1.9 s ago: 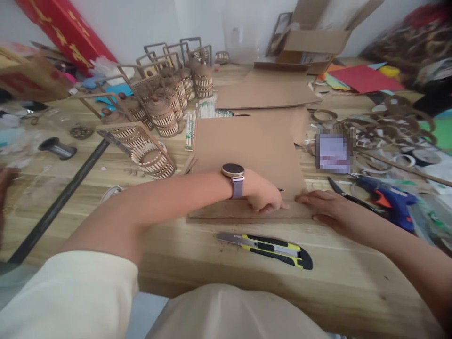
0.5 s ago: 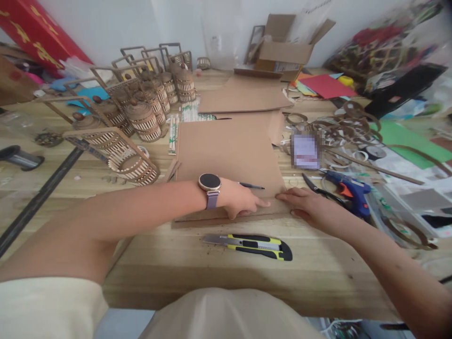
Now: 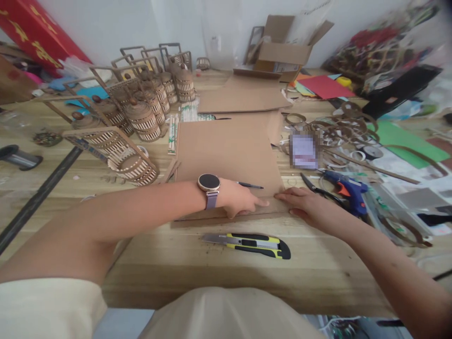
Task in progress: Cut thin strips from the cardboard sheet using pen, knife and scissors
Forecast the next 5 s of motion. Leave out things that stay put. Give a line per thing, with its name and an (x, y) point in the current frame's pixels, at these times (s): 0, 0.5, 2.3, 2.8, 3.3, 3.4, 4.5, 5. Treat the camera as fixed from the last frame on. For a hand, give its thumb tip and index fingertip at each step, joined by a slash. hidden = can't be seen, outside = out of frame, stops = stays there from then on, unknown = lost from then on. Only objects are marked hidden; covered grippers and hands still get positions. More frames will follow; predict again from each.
black and clear pen: (245, 185) (245, 185) (245, 185) (245, 185) (245, 185) (245, 185) (242, 176) (326, 221)
right hand: (293, 208)/(272, 199) (291, 208)/(272, 200) (294, 209)/(273, 200) (297, 210)/(274, 200) (294, 209)/(275, 200) (294, 209)/(275, 200) (261, 183)/(261, 184) (290, 214)/(297, 221)

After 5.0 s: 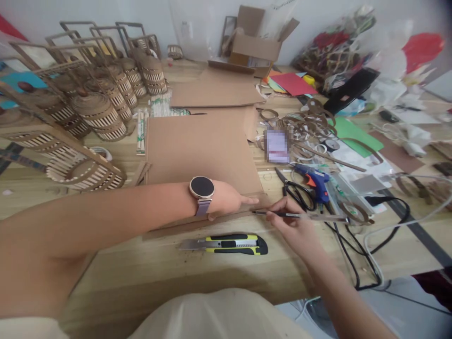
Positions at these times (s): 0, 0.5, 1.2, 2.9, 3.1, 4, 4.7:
black and clear pen: (297, 216) (278, 216) (323, 215) (253, 231) (237, 233) (313, 231) (269, 224)
right hand: (266, 211)/(272, 216) (251, 212)/(256, 219) (286, 206)/(292, 213) (224, 224)/(221, 226) (212, 226)/(209, 229) (270, 210)/(268, 210) (243, 207)/(242, 202)

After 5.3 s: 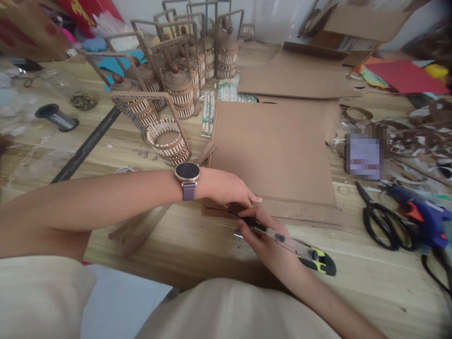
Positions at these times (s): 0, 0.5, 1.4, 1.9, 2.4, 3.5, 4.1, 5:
black and clear pen: (274, 234) (278, 232) (252, 238) (236, 232) (351, 249) (284, 228) (235, 238) (226, 235)
wide cardboard template strip: (272, 206) (273, 206) (269, 209) (266, 208) (266, 209) (264, 209) (262, 210) (259, 210)
left hand: (231, 201)/(248, 218) (233, 202)/(249, 217) (227, 203)/(252, 216) (229, 202)/(253, 219) (218, 194)/(253, 221) (204, 196)/(237, 212) (211, 197)/(233, 209) (210, 195)/(237, 210)
right hand: (243, 220)/(239, 221) (247, 219)/(244, 220) (233, 223)/(225, 220) (222, 219)/(214, 217) (305, 227)/(300, 223) (270, 213)/(264, 210) (220, 222)/(213, 218) (214, 220)/(208, 218)

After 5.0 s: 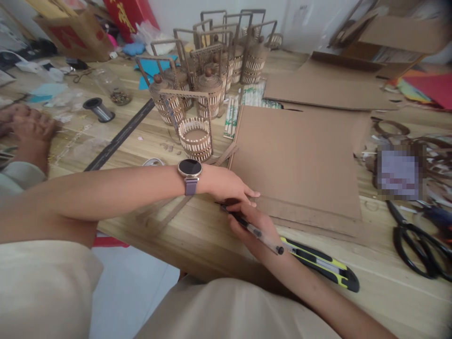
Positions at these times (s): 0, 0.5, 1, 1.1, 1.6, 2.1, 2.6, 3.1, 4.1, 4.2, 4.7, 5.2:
black and clear pen: (252, 229) (269, 231) (305, 176) (310, 169) (303, 171) stops
yellow and black utility knife: (309, 258) (309, 258) (309, 258) (309, 258) (306, 255) (398, 275) (409, 280) (408, 292) hidden hidden (400, 231) (388, 224)
wide cardboard template strip: (286, 210) (289, 211) (289, 210) (287, 208) (287, 194) (292, 177) stops
large brown cardboard sheet: (294, 163) (294, 163) (294, 163) (294, 163) (294, 163) (298, 164) (297, 158) (294, 156) (296, 152) stops
left hand: (230, 193)/(255, 211) (228, 194)/(253, 213) (253, 209)/(253, 207) (255, 206)/(255, 204) (270, 184)/(270, 182) (258, 218)/(263, 212) (252, 207)/(258, 203) (246, 201)/(256, 200) (285, 190)/(286, 167) stops
right hand: (234, 217)/(227, 214) (245, 220)/(237, 217) (330, 185)/(331, 174) (334, 192)/(332, 181) (303, 269)/(300, 243) (358, 269)/(358, 275) (369, 255)/(353, 262) (378, 289)/(342, 251) (294, 214)/(288, 209) (294, 215)/(288, 210) (306, 213)/(289, 210) (313, 215)/(289, 211)

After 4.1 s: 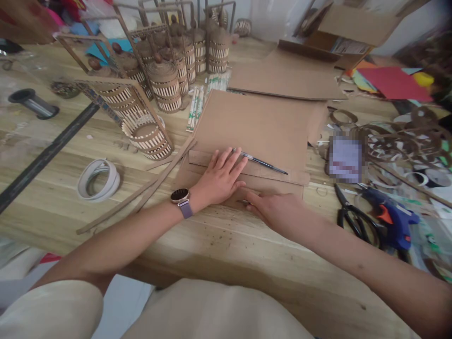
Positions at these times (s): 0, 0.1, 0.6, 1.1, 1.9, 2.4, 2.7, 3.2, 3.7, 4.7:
yellow and black utility knife: hidden hidden (327, 215) (318, 209) hidden hidden hidden hidden hidden (397, 238)
right hand: (251, 206)/(248, 201) (252, 206)/(248, 202) (262, 204)/(249, 201) (267, 205)/(249, 203) (276, 207)/(262, 210) (280, 209)/(264, 210) (284, 209)/(268, 211) (288, 211)/(266, 209) (295, 215)/(271, 210) (320, 221)/(296, 218)

